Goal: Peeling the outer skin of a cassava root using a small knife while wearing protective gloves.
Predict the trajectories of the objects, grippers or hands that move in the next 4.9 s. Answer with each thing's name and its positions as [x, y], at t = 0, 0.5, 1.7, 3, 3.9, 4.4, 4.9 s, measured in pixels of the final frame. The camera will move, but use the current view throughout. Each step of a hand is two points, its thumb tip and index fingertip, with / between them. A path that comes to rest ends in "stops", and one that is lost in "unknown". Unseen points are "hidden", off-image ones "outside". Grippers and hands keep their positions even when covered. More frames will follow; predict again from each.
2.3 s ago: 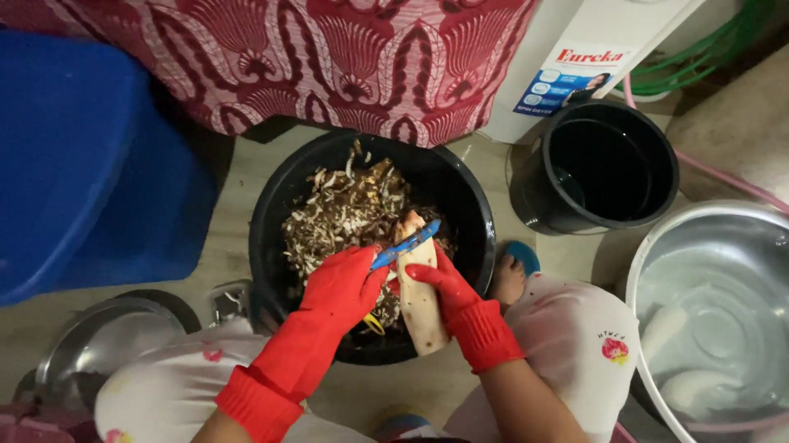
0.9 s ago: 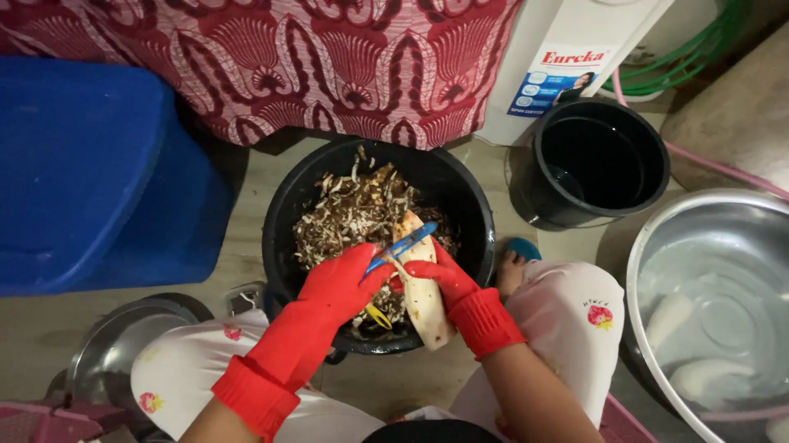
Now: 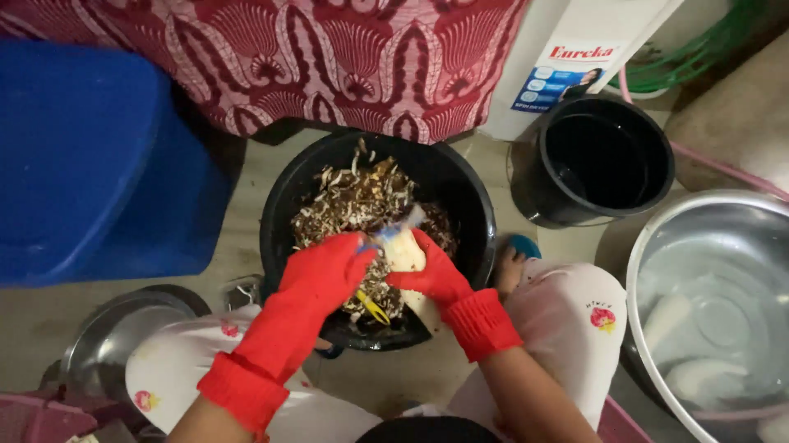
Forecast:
blue peeler: [387, 234] [366, 232] [378, 238] [378, 239] [348, 232] [352, 215] [371, 242]
peeled white cassava root: [413, 273] [412, 286] [418, 290] [436, 297] [410, 274] [413, 275] [422, 277]
left hand: [367, 253]/[359, 234] [358, 254]/[349, 237] [369, 259]/[360, 246] [371, 264]/[368, 257] [352, 254]/[345, 256] [353, 250]/[342, 242] [366, 268]/[353, 256]
right hand: [384, 288]/[395, 244] [390, 285]/[393, 241] [426, 262]/[391, 279] [446, 249]/[396, 269] [425, 236]/[386, 244] [415, 274]/[396, 267] [431, 253]/[398, 275]

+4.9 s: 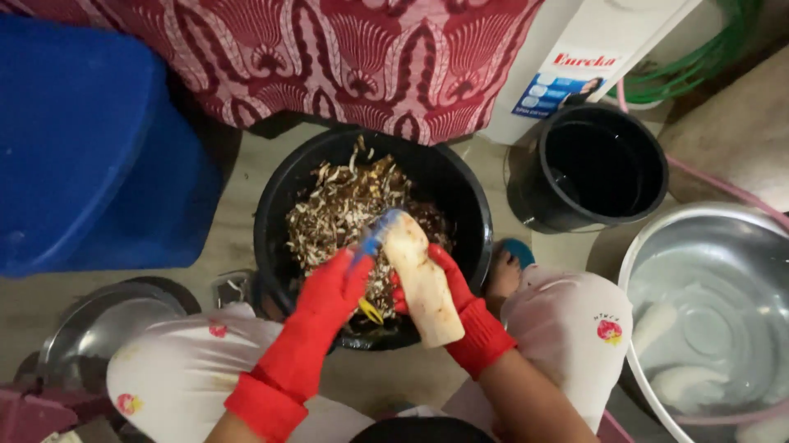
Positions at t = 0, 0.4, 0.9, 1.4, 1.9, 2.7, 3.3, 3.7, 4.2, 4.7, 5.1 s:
blue peeler: [371, 241] [370, 245] [400, 285] [371, 235] [336, 210] [393, 272] [384, 256] [383, 261] [356, 235] [347, 218] [355, 228]
peeled white cassava root: [422, 278] [426, 294] [420, 276] [412, 273] [409, 274] [406, 276] [401, 275] [405, 273] [408, 271] [387, 282] [391, 269]
left hand: [366, 267]/[352, 254] [361, 267]/[350, 255] [388, 299]/[376, 287] [372, 267]/[356, 260] [346, 237]/[334, 240] [381, 280]/[365, 276] [371, 267]/[359, 264] [376, 279]/[362, 276] [359, 256]/[351, 257] [374, 225]/[341, 215] [375, 230]/[347, 221]
right hand: [432, 255]/[398, 275] [439, 250]/[398, 278] [434, 243]/[403, 257] [431, 244]/[399, 258] [418, 237]/[391, 252] [411, 246]/[389, 251] [389, 267]/[394, 232] [415, 247]/[388, 255] [424, 247]/[388, 269] [377, 327]/[397, 237] [377, 300]/[374, 247]

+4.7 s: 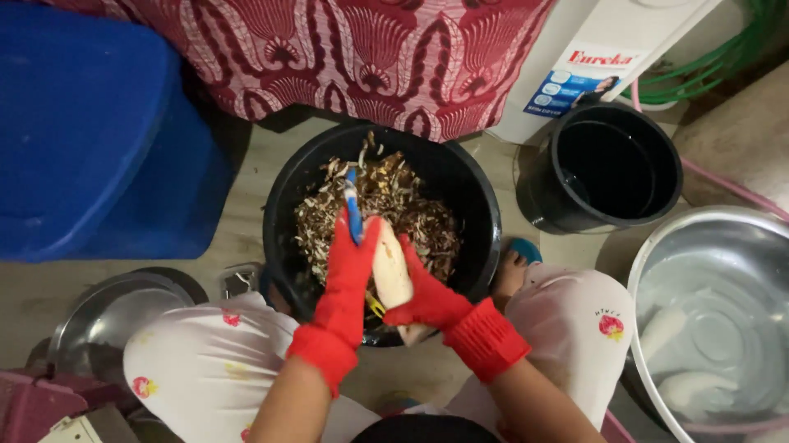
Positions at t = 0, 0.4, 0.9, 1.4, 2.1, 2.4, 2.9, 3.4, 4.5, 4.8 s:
blue peeler: [354, 212] [362, 222] [341, 210] [310, 205] [307, 229] [312, 233] [314, 219] [291, 205] [334, 261] [352, 271]
peeled white cassava root: [393, 278] [398, 265] [402, 237] [701, 238] outside stops
brown-skinned cassava root: hidden hidden hidden hidden hidden hidden hidden [379, 192] [424, 249] [423, 256]
left hand: [381, 219]/[348, 209] [382, 225]/[353, 215] [350, 220]/[328, 210] [339, 218]/[325, 211] [323, 232]/[322, 233] [333, 237]/[327, 237] [336, 212]/[326, 211] [313, 190]/[297, 191] [352, 266]/[347, 265] [368, 283]/[359, 288]
right hand: [382, 322]/[404, 233] [383, 296]/[380, 242] [401, 238]/[401, 222] [682, 252]/[650, 244] [604, 420]/[593, 404] [586, 193]/[591, 179] [394, 209]/[408, 184] [381, 194]/[385, 177] [440, 272]/[454, 275] [418, 308]/[439, 281]

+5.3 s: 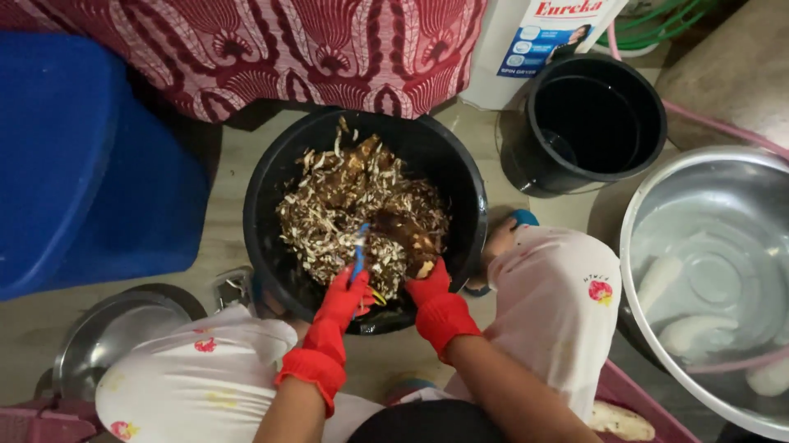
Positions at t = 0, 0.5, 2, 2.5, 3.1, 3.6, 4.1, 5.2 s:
blue peeler: [359, 256] [362, 233] [358, 214] [411, 256] [380, 222] [379, 225] [385, 226] [407, 245]
brown-skinned cassava root: [407, 240] [409, 225] [399, 214] [396, 212] [399, 213] [397, 211] [402, 209] [396, 218]
left hand: [367, 274]/[356, 272] [369, 244]/[371, 250] [360, 222]/[352, 226] [404, 264]/[398, 262] [374, 235]/[366, 226] [379, 237]/[375, 237] [377, 239]/[375, 239] [373, 223]/[366, 228]
right hand: [405, 278]/[426, 263] [408, 261]/[429, 244] [419, 246]/[420, 244] [422, 242]/[422, 244] [426, 237]/[428, 241] [425, 236]/[426, 240] [433, 235]/[436, 239] [421, 248]/[422, 251]

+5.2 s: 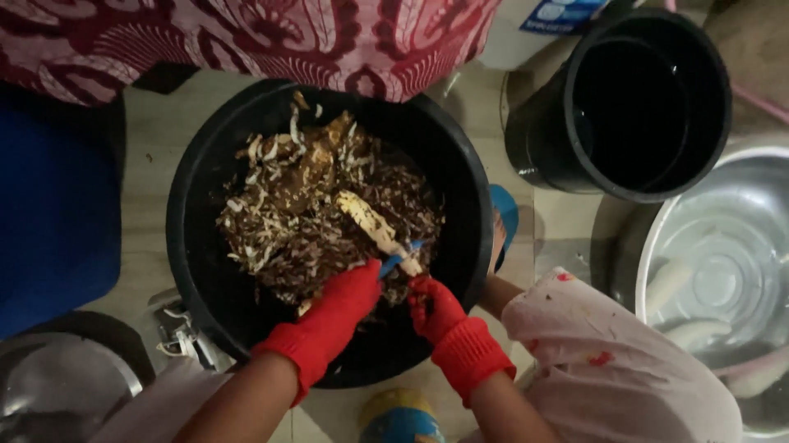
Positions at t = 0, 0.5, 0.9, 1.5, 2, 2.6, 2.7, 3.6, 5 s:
blue peeler: [393, 261] [400, 259] [317, 215] [365, 221] [378, 228] [311, 213] [312, 212] [311, 226] [315, 217]
left hand: [350, 235]/[341, 235] [354, 260]/[340, 263] [323, 233]/[298, 222] [353, 244]/[342, 239] [365, 243]/[353, 252] [315, 226]/[303, 229] [317, 230]/[309, 237] [316, 230]/[302, 237] [318, 237]/[304, 242]
right hand: [414, 280]/[414, 282] [395, 291]/[422, 279] [393, 298]/[423, 278] [398, 303]/[421, 282] [394, 309]/[426, 274] [402, 283]/[421, 256] [411, 279]/[425, 248] [425, 288]/[428, 240] [403, 297]/[416, 259]

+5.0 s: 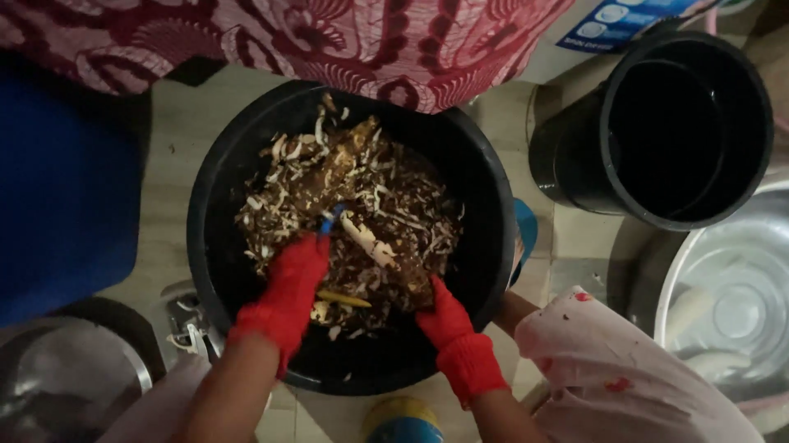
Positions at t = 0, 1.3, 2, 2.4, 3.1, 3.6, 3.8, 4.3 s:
blue peeler: [328, 224] [374, 237] [352, 226] [380, 251] [347, 204] [360, 228] [339, 212] [319, 223]
left hand: [331, 245]/[316, 249] [364, 240]/[349, 246] [341, 240]/[329, 236] [370, 259]/[348, 266] [345, 221]/[328, 230] [347, 240]/[332, 241] [337, 227]/[321, 230] [326, 221]/[312, 224]
right hand: [413, 311]/[428, 272] [411, 308]/[427, 271] [409, 310]/[425, 270] [407, 306]/[422, 266] [416, 312]/[418, 267] [425, 310]/[417, 267] [427, 315]/[417, 271] [430, 314]/[419, 272]

